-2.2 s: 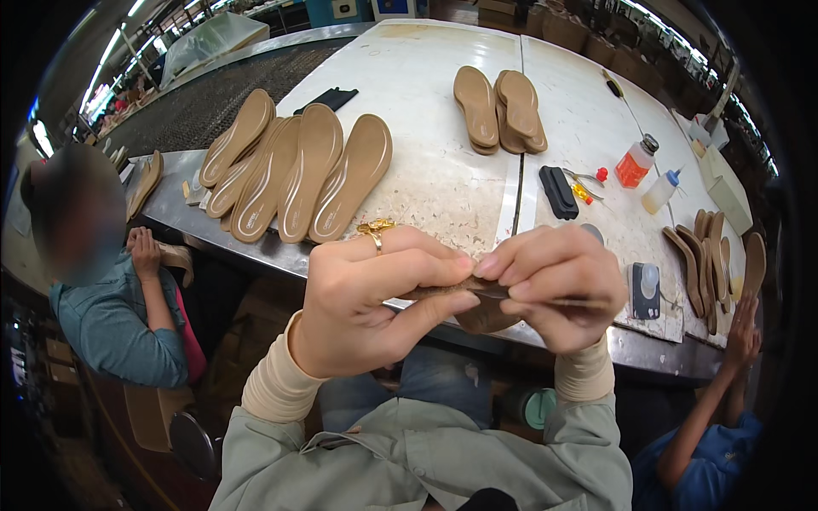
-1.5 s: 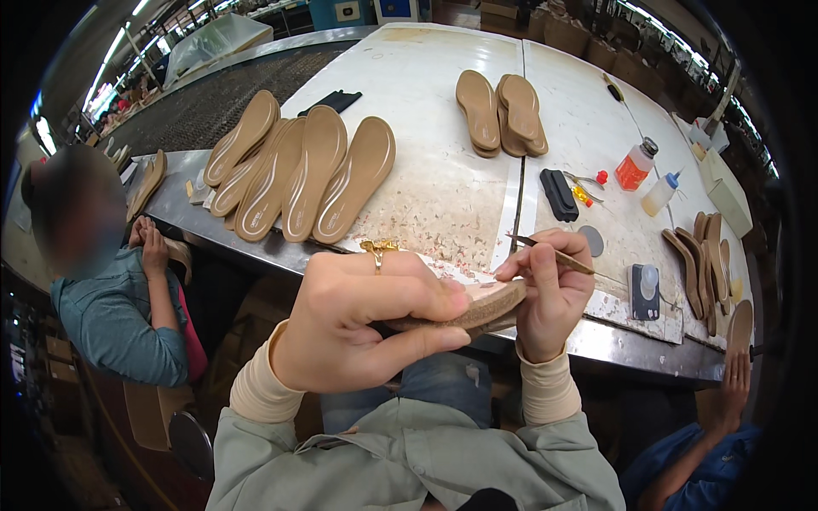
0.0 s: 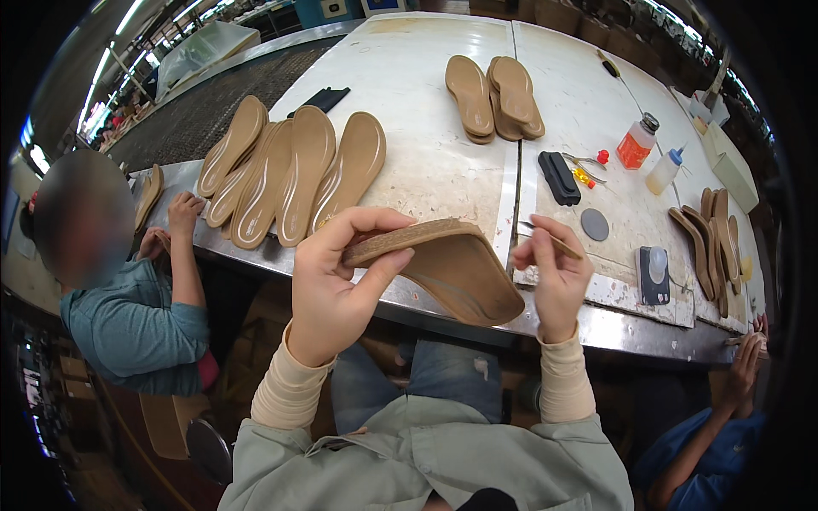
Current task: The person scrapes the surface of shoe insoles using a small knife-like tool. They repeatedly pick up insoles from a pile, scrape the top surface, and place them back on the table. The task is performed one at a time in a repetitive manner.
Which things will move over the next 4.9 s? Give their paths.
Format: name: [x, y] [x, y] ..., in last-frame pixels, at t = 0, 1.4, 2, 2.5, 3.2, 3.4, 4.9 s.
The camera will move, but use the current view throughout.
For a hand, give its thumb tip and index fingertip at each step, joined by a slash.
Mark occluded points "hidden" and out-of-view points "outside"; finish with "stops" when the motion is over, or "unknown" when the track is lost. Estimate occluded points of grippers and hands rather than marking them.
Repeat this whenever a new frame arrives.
tan shoe insole: [447, 259] [415, 341] [418, 310] [452, 303] [449, 303] [450, 304] [436, 329]
small scraping knife: [552, 239] [498, 314] [548, 290] [589, 269] [673, 283] [672, 282] [476, 332]
left hand: [407, 255]/[402, 221] [402, 354]/[390, 338] [324, 322]/[322, 313] [387, 325]/[395, 299] [395, 332]/[390, 302] [397, 333]/[391, 303] [425, 344]/[425, 309]
right hand: [535, 235]/[529, 218] [429, 384]/[446, 314] [517, 315]/[521, 292] [553, 296]/[575, 246] [665, 279]/[665, 279] [663, 277]/[664, 278] [442, 335]/[445, 325]

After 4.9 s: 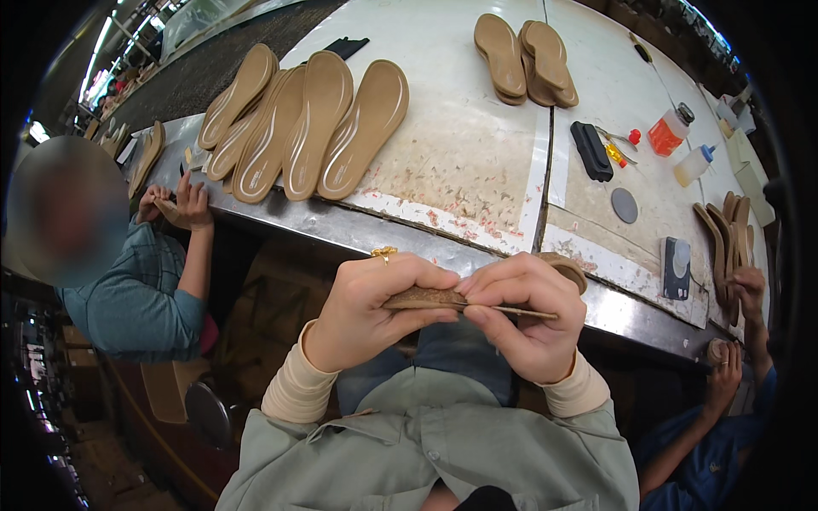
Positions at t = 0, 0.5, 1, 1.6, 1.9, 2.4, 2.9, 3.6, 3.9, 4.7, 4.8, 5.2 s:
tan shoe insole: [454, 299] [468, 302] [481, 305] [482, 308] [479, 302] [462, 265] [530, 22] [519, 39] stops
tan shoe insole: [317, 123] [317, 123] [317, 123] [317, 123] [317, 123] [317, 123] [317, 123] [322, 113] [383, 141] [396, 299] [394, 302] [370, 286]
small scraping knife: [509, 310] [506, 339] [605, 274] [591, 261] [618, 257] [641, 263] [643, 263] [642, 257] [618, 257] [457, 255] [461, 255] [516, 252]
left hand: [447, 317]/[450, 278] [443, 341]/[443, 313] [434, 350]/[435, 325] [433, 346]/[432, 322] [435, 344]/[433, 304] [419, 287]/[417, 272] [537, 39]/[495, 8] [327, 164]/[301, 132] [352, 216]/[328, 172] [387, 314]/[372, 266] [383, 312]/[374, 269] [340, 289]/[320, 269]
right hand: [469, 310]/[475, 300] [472, 337]/[477, 334] [580, 266]/[580, 260] [581, 254]/[579, 247] [610, 248]/[607, 242] [637, 255]/[634, 253] [640, 253]/[637, 251] [642, 250]/[639, 241] [599, 238]/[596, 216] [434, 299]/[423, 274] [442, 304]/[429, 282] [467, 308]/[478, 265]

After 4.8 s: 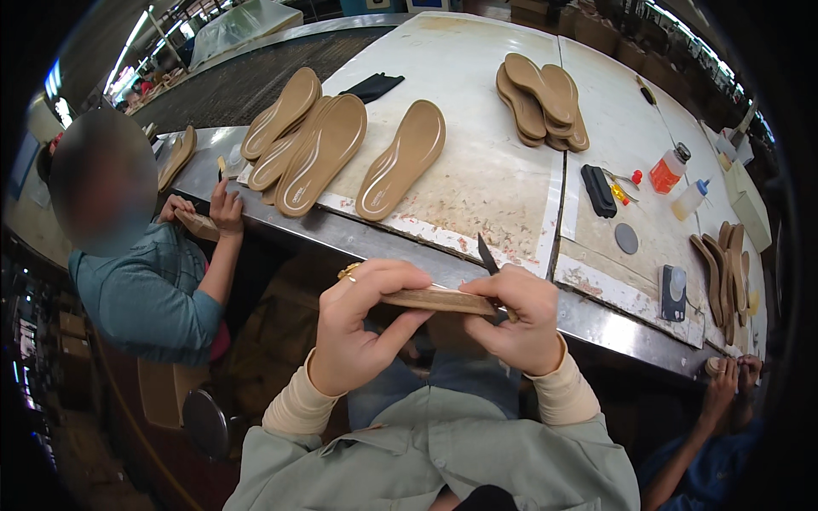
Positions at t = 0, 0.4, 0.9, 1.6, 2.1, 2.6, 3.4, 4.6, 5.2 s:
tan shoe insole: [441, 304] [421, 290] [411, 277] [436, 334] [424, 322] [462, 302] [511, 278] [510, 276] [495, 285]
small scraping knife: [493, 271] [538, 271] [533, 261] [494, 291] [543, 303] [580, 284] [698, 316] [611, 281] [548, 298]
left hand: [426, 316]/[426, 275] [388, 295]/[375, 273] [323, 302]/[303, 283] [429, 348]/[429, 315] [365, 318]/[345, 289] [421, 315]/[417, 274] [418, 273]/[411, 235] [474, 315]/[454, 268] [483, 322]/[467, 279]
right hand: [474, 314]/[467, 292] [495, 318]/[507, 280] [507, 296]/[506, 274] [451, 339]/[455, 318] [496, 350]/[507, 308] [542, 309]/[558, 269] [693, 308]/[692, 305] [585, 282]/[594, 278] [506, 306]/[515, 292]

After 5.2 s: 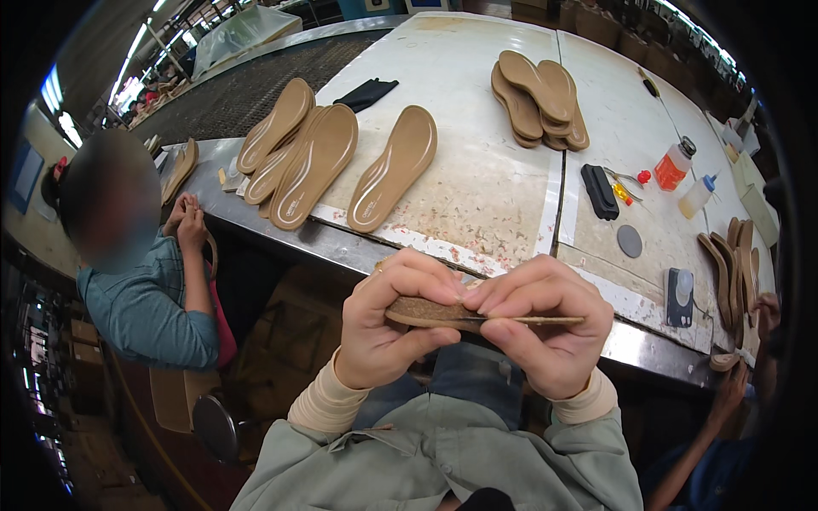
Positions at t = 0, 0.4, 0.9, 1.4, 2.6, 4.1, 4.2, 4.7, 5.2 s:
tan shoe insole: [460, 312] [458, 313] [459, 313] [476, 308] [504, 301] [498, 328] [499, 330] [513, 322] [519, 316]
small scraping knife: [527, 319] [521, 328] [536, 316] [709, 307] [697, 297] [592, 330] [606, 324] [699, 315] [694, 308]
left hand: [459, 342]/[444, 297] [460, 345]/[438, 304] [454, 346]/[429, 314] [415, 347]/[392, 310] [470, 343]/[442, 286] [480, 387]/[464, 356] [473, 394]/[460, 362] [464, 381]/[433, 338] [466, 381]/[431, 331]
right hand: [481, 327]/[490, 314] [479, 330]/[494, 322] [519, 323]/[528, 315] [705, 299]/[703, 298] [701, 293]/[699, 291] [565, 338]/[573, 331] [599, 322]/[597, 320] [697, 301]/[695, 304] [689, 300]/[688, 306]

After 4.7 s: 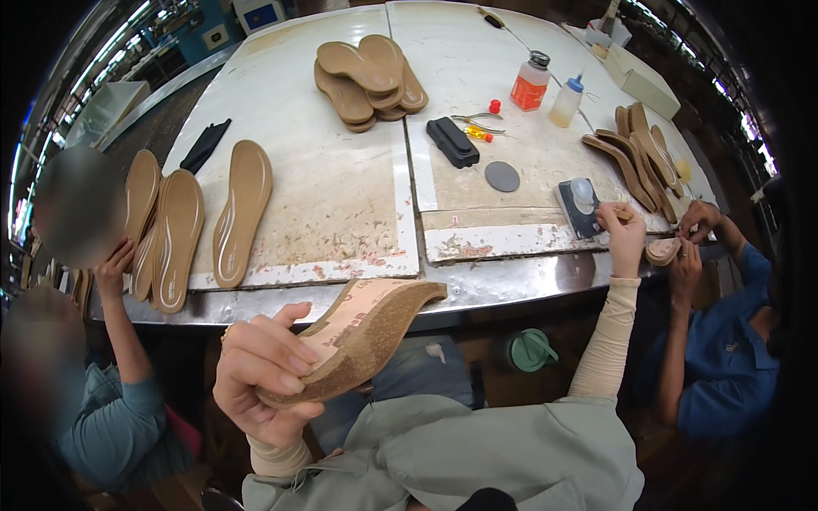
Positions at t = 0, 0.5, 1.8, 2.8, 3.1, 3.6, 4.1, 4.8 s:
tan shoe insole: [360, 335] [366, 326] [379, 355] [382, 365] [376, 356] [378, 341] [366, 330] [334, 324]
small scraping knife: [613, 213] [605, 209] [475, 396] [494, 347] [630, 197] [607, 206] [604, 207] [497, 239]
left hand: [331, 414]/[289, 381] [330, 415]/[284, 376] [412, 403]/[369, 367] [397, 436]/[371, 420] [372, 431]/[332, 417] [352, 438]/[308, 409] [324, 420]/[283, 382] [323, 365]/[298, 331]
right hand: [605, 202]/[605, 205] [596, 205]/[597, 210] [417, 404]/[425, 393] [478, 355]/[485, 347] [629, 184]/[624, 180] [597, 202]/[599, 207] [596, 203]/[600, 207] [469, 244]/[472, 244]

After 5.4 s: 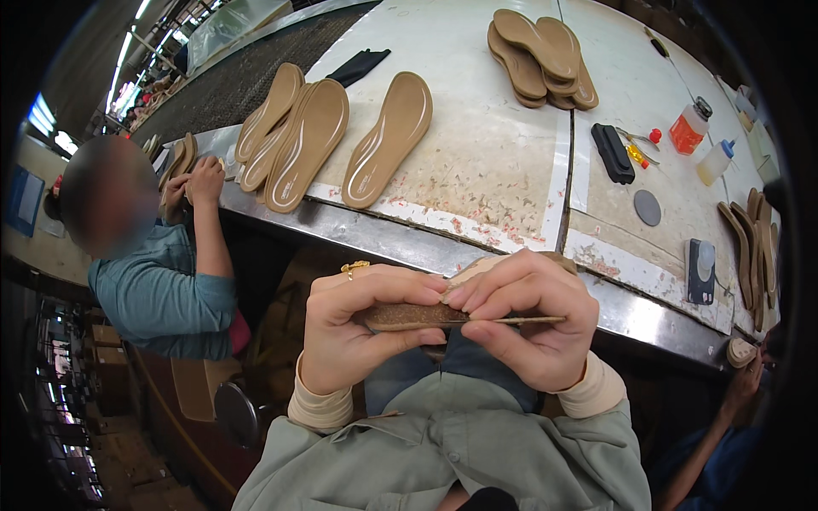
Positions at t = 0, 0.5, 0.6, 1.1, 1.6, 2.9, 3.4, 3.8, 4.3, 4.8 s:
tan shoe insole: [450, 304] [450, 304] [451, 306] [460, 308] [464, 301] [493, 298] [503, 291] [508, 284] [514, 30] [557, 52]
small scraping knife: [509, 321] [510, 331] [509, 336] [552, 301] [618, 266] [604, 252] [593, 240] [618, 237] [641, 239] [637, 242]
left hand: [442, 336]/[436, 294] [440, 337]/[425, 303] [439, 341]/[425, 309] [431, 349]/[419, 322] [416, 354]/[402, 331] [432, 333]/[414, 321] [460, 329]/[450, 303] [505, 306]/[508, 261] outside/[428, 4] [526, 134]/[519, 115]
right hand: [466, 329]/[480, 321] [468, 330]/[487, 330] [463, 339]/[484, 331] [526, 305]/[538, 301] [609, 259]/[609, 259] [575, 269]/[574, 250] [561, 260]/[568, 242] [591, 247]/[593, 234] [622, 237]/[623, 229] [616, 238]/[617, 232]

